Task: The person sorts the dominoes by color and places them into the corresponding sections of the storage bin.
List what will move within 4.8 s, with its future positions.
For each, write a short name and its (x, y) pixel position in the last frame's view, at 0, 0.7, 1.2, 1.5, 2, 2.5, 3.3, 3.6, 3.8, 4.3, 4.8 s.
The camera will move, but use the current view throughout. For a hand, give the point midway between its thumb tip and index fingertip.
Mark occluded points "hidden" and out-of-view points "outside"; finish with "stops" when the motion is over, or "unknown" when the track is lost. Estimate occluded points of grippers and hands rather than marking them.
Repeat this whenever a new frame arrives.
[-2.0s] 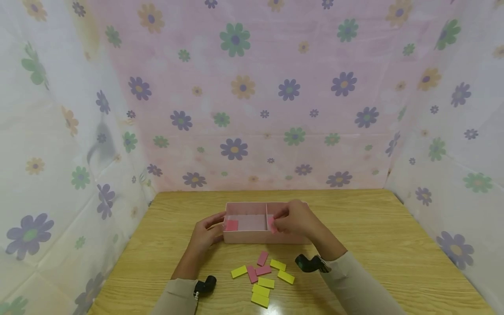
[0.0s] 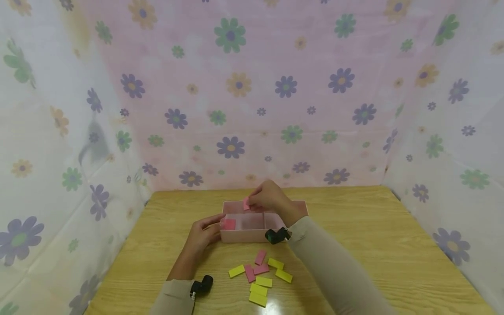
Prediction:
pink domino: (247, 204) (243, 211) (240, 214) (240, 216) (240, 222) stops
right hand: (251, 203) (248, 212) (246, 216) (246, 217) (246, 217) (242, 216) (239, 208) (240, 207) (241, 207) (248, 201) (256, 205)

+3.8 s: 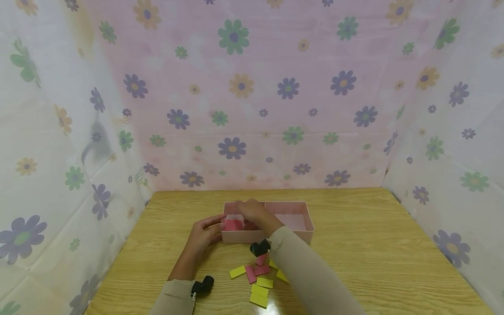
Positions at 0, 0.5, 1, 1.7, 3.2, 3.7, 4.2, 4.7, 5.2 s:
right hand: (242, 208) (249, 201) (258, 206) (273, 230) (268, 257) (268, 259) (267, 261) (267, 260) (266, 257)

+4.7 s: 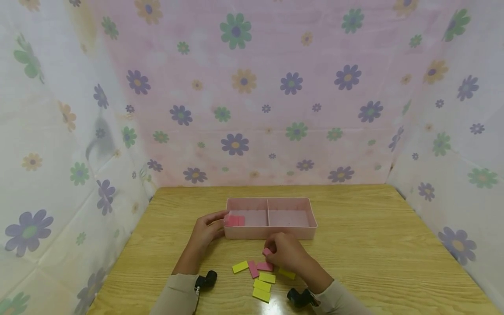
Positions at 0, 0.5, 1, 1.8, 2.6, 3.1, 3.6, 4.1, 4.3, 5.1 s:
pink domino: (268, 252) (268, 250) (265, 243) (262, 223) (259, 211) (256, 208) (253, 207) (253, 209) (253, 211) (251, 214)
right hand: (270, 256) (269, 253) (265, 244) (265, 224) (262, 209) (261, 206) (257, 205) (256, 206) (255, 208) (254, 214)

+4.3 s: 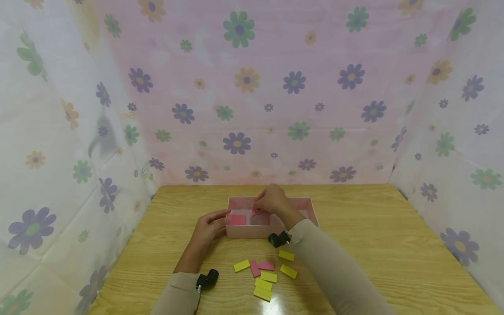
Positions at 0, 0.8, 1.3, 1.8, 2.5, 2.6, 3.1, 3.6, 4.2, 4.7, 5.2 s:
pink domino: (254, 210) (253, 214) (253, 215) (252, 218) stops
right hand: (257, 207) (256, 213) (255, 212) (254, 211) (247, 208) (246, 207) (246, 208) (245, 210) (246, 206) (255, 205) (264, 211)

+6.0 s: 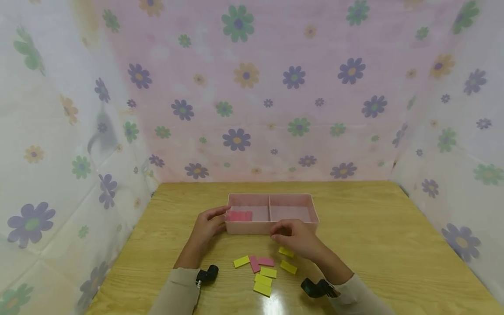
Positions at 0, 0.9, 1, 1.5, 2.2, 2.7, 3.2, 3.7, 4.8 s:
pink domino: (266, 262) (264, 261) (264, 261) (266, 259) (268, 256) (268, 256) (268, 256) (266, 252) (262, 216)
right hand: (275, 237) (269, 260) (269, 261) (270, 262) (272, 258) (272, 258) (270, 259) (269, 252) (266, 215)

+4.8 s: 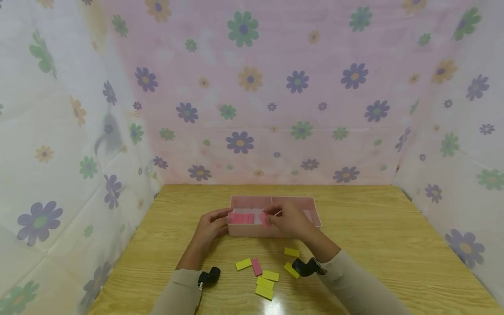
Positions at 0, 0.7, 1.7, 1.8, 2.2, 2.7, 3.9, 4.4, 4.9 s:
pink domino: (265, 219) (262, 208) (260, 208) (261, 208) (262, 210) (263, 211) (261, 219) stops
right hand: (268, 218) (267, 204) (266, 206) (266, 206) (265, 207) (265, 207) (252, 209) (250, 204) (247, 205)

